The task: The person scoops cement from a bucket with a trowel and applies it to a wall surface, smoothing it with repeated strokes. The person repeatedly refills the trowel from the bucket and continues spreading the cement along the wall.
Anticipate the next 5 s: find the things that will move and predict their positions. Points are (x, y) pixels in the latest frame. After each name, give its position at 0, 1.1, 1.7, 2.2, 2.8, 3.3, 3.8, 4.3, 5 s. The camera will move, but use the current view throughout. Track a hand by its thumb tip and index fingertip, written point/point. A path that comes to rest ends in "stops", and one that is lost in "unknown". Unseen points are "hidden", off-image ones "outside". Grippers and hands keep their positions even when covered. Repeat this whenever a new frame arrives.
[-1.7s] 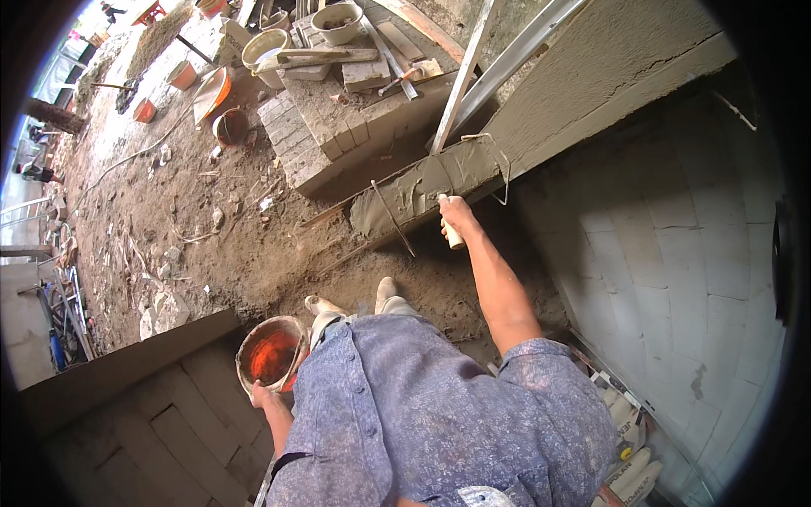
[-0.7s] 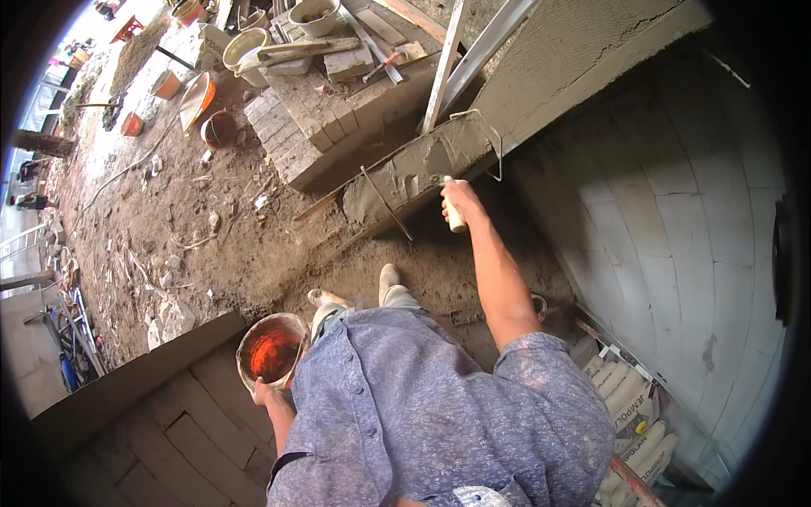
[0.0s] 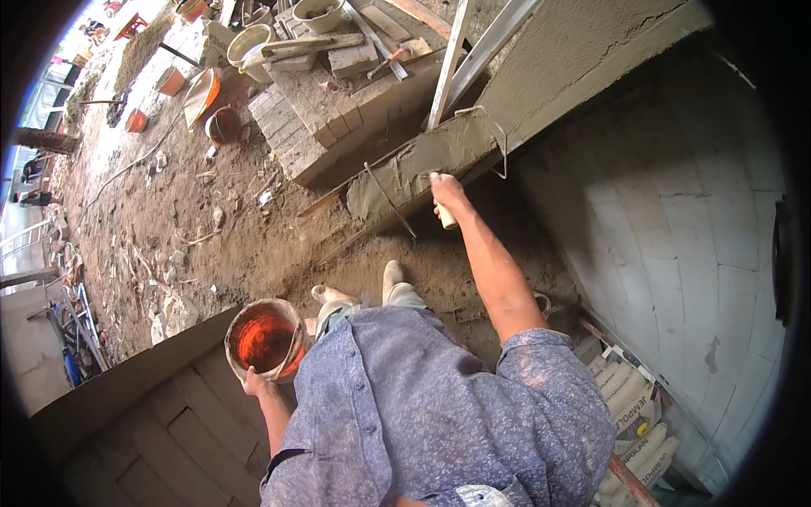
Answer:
orange cement bucket: (266, 341) (248, 300) (155, 257) (135, 257) (164, 249) (147, 233) (154, 229) (164, 209) (173, 207)
wooden-handled trowel: (432, 171) (403, 223) (208, 220) (151, 276) (205, 242) (165, 243) (198, 226) (217, 217) (169, 253)
left hand: (251, 365)/(247, 369) (232, 322)/(220, 313) (162, 279)/(152, 259) (123, 293)/(116, 278) (150, 262)/(142, 226) (109, 268)/(102, 238) (117, 249)/(112, 219) (135, 227)/(129, 198) (130, 270)/(126, 243)
right hand: (434, 174)/(434, 195) (420, 259)/(420, 245) (207, 230)/(211, 217) (156, 284)/(165, 287) (205, 250)/(192, 234) (169, 256)/(175, 247) (206, 243)/(211, 227) (221, 232)/(221, 215) (175, 269)/(180, 255)

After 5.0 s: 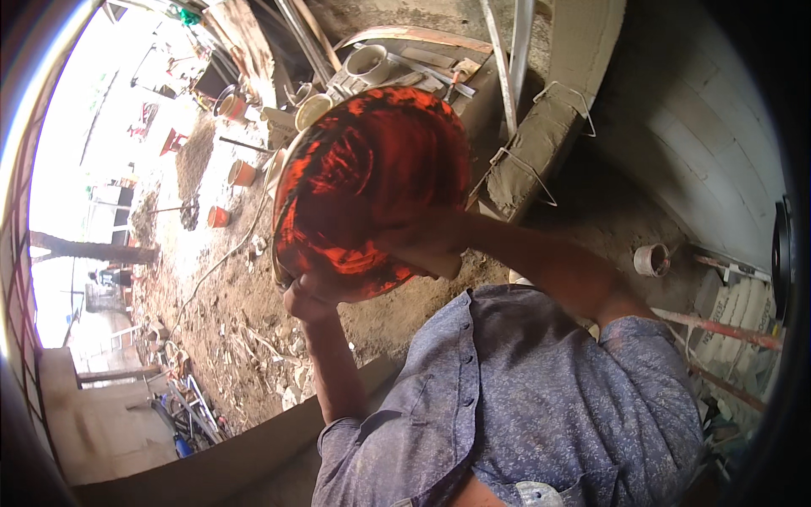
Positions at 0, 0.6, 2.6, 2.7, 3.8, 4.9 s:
orange cement bucket: (367, 191) (373, 243) (440, 390) (440, 388) (438, 375) (434, 355)
wooden-handled trowel: (367, 237) (477, 220) (534, 182) (533, 184) (544, 157) (563, 144)
left hand: (315, 267)/(306, 241) (339, 279)/(338, 270) (428, 413)/(430, 421) (429, 409)/(430, 417) (426, 399)/(429, 406) (418, 385)/(416, 390)
right hand: (383, 246)/(376, 243) (498, 236)/(489, 243) (540, 178)/(548, 187) (540, 179)/(548, 186) (548, 160)/(554, 167) (565, 147)/(571, 159)

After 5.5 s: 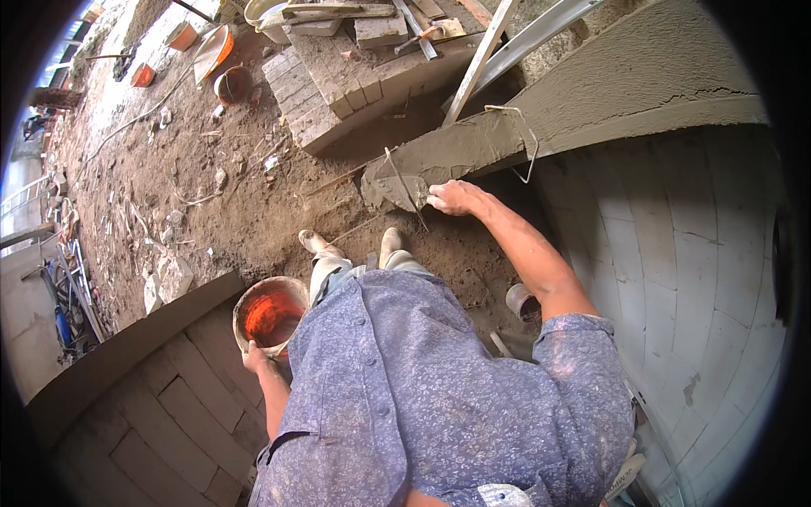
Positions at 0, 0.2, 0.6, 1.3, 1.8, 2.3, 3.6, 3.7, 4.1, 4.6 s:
orange cement bucket: (270, 317) (272, 315) (269, 318) (263, 311) (238, 284) (246, 293) (198, 239) (193, 239) (196, 231) (198, 229)
wooden-handled trowel: (419, 194) (426, 197) (441, 189) (498, 172) (491, 164) (483, 158) (394, 200) (390, 198) (360, 194) (403, 229)
left hand: (253, 340)/(248, 341) (253, 340)/(251, 340) (252, 339)/(248, 340) (243, 331)/(242, 334) (213, 308)/(209, 307) (215, 313)/(213, 312) (171, 242)/(169, 237) (170, 239)/(167, 234) stops
right hand: (431, 200)/(438, 198) (443, 203)/(448, 198) (455, 203)/(461, 195) (502, 185)/(508, 187) (494, 178)/(498, 185) (480, 164)/(478, 178) (378, 209)/(386, 217) (374, 216)/(382, 222) (353, 207)/(364, 210) (394, 249)/(400, 248)

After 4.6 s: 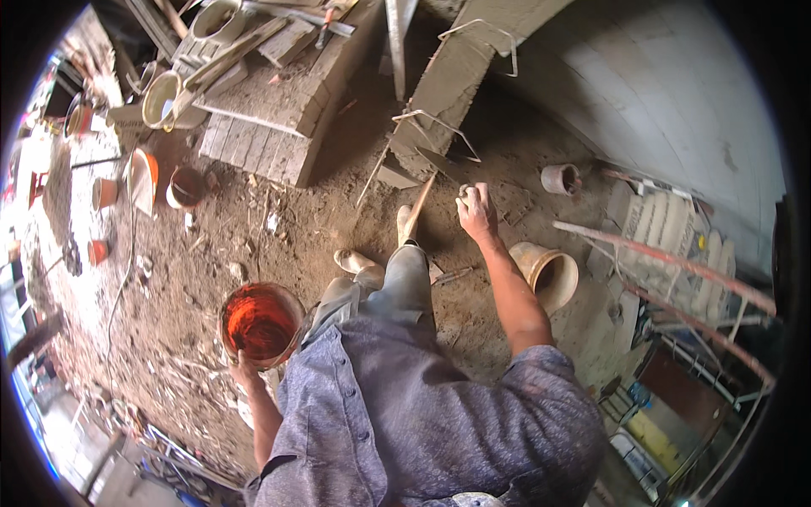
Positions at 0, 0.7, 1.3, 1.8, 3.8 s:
orange cement bucket: (261, 324) (268, 310) (274, 319) (265, 331) (285, 314)
wooden-handled trowel: (454, 176) (495, 211) (449, 176) (398, 181) (467, 149)
left hand: (239, 354)/(233, 353) (239, 338)/(233, 334) (257, 347)/(251, 343) (253, 345)/(248, 343) (276, 340)/(272, 344)
right hand: (459, 198)/(463, 193) (491, 233)/(498, 230) (444, 187)/(450, 193) (412, 195)/(421, 196) (482, 158)/(481, 146)

